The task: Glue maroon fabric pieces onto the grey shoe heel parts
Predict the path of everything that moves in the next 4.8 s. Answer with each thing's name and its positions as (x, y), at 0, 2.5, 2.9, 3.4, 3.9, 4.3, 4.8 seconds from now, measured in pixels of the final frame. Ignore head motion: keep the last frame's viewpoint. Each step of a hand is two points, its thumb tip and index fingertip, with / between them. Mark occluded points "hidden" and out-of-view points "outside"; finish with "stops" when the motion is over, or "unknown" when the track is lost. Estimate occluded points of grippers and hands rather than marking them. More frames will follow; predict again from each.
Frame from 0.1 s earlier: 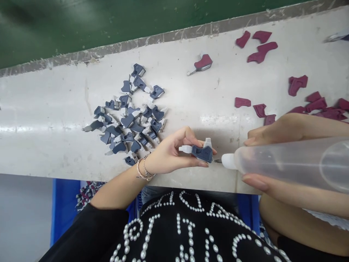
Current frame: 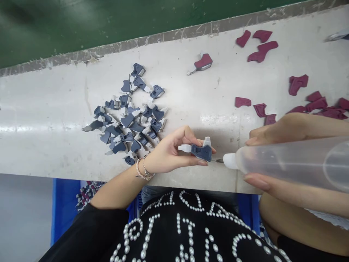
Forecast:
grey and white heel part: (201, 151) (195, 139) (181, 125) (188, 130) (209, 159) (200, 147) (199, 142)
maroon fabric piece: (243, 102) (243, 102) (240, 99) (238, 97) (229, 91) (236, 157) (204, 144)
left hand: (206, 168)/(196, 148) (203, 149)/(190, 138) (190, 133)/(176, 124) (194, 137)/(182, 127) (212, 165)/(204, 155) (209, 154)/(196, 148) (205, 151)/(199, 144)

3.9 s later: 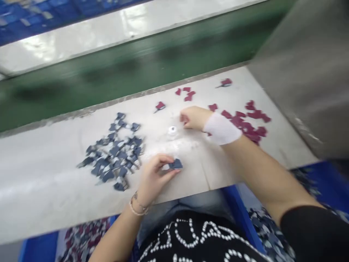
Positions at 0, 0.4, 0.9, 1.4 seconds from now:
grey and white heel part: (175, 164) (166, 157) (165, 154) (165, 153)
maroon fabric piece: (182, 119) (188, 157) (169, 155) (168, 154)
left hand: (178, 169)/(171, 163) (173, 160)/(164, 158) (171, 160)/(165, 155) (172, 161)/(165, 154)
right hand: (178, 124)/(181, 121) (183, 151)/(186, 152) (162, 153)/(170, 154) (161, 155)/(171, 153)

